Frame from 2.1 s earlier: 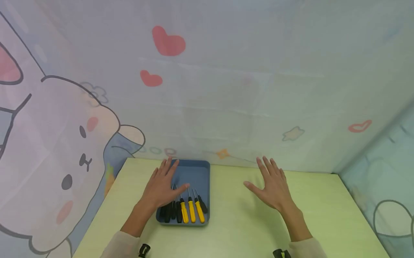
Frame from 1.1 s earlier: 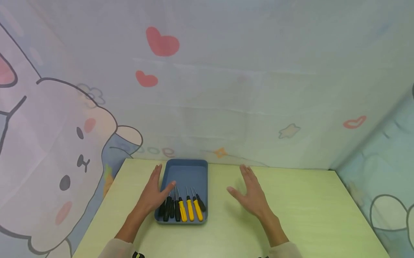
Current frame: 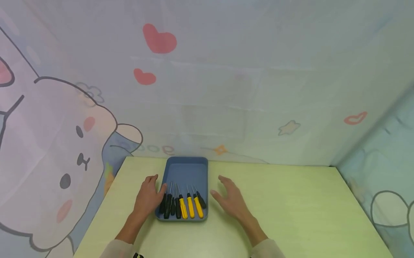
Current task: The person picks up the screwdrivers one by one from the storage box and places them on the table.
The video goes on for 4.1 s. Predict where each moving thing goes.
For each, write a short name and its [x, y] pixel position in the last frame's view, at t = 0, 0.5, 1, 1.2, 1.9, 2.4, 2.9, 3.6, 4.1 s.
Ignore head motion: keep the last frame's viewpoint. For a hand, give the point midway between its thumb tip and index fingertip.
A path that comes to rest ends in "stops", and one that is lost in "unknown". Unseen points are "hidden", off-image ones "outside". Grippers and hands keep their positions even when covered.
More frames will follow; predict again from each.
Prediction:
blue plastic tray: [184, 188] [184, 188] [184, 188] [184, 189] [184, 190] [189, 189] [199, 190] [218, 193] [227, 195]
left hand: [163, 177] [163, 182] [163, 184] [163, 183] [163, 184] [167, 183] [177, 186] [194, 188] [202, 188]
right hand: [214, 180] [207, 184] [206, 187] [206, 186] [207, 187] [211, 187] [221, 187] [239, 191] [247, 193]

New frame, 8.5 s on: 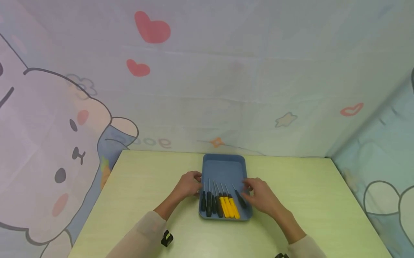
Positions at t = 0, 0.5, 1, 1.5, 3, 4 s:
right hand: [238, 184] [236, 188] [236, 189] [236, 190] [237, 195] [236, 196]

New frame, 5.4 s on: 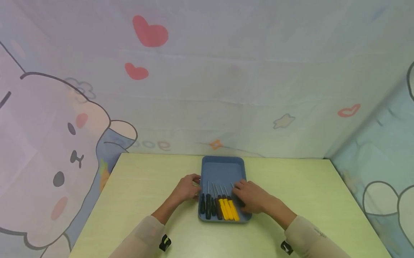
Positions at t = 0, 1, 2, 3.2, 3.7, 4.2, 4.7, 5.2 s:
small black screwdriver: [237, 199] [238, 198] [245, 191] [252, 188] [253, 190] [253, 193] [253, 196] [253, 198]
right hand: [235, 197] [233, 196] [239, 189] [246, 186] [247, 188] [248, 190] [247, 195] [247, 196]

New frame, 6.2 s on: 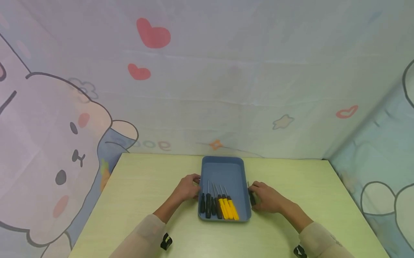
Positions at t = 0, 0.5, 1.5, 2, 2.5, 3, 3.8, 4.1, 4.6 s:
right hand: [246, 195] [246, 195] [243, 187] [240, 188] [237, 190] [234, 192] [230, 197] [230, 198] [228, 200]

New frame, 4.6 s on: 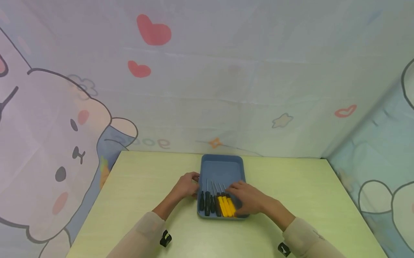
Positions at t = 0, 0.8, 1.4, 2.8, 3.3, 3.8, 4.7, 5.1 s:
yellow-handled screwdriver: [231, 205] [231, 205] [232, 204] [232, 203] [232, 203] [232, 201] [234, 197] [234, 197]

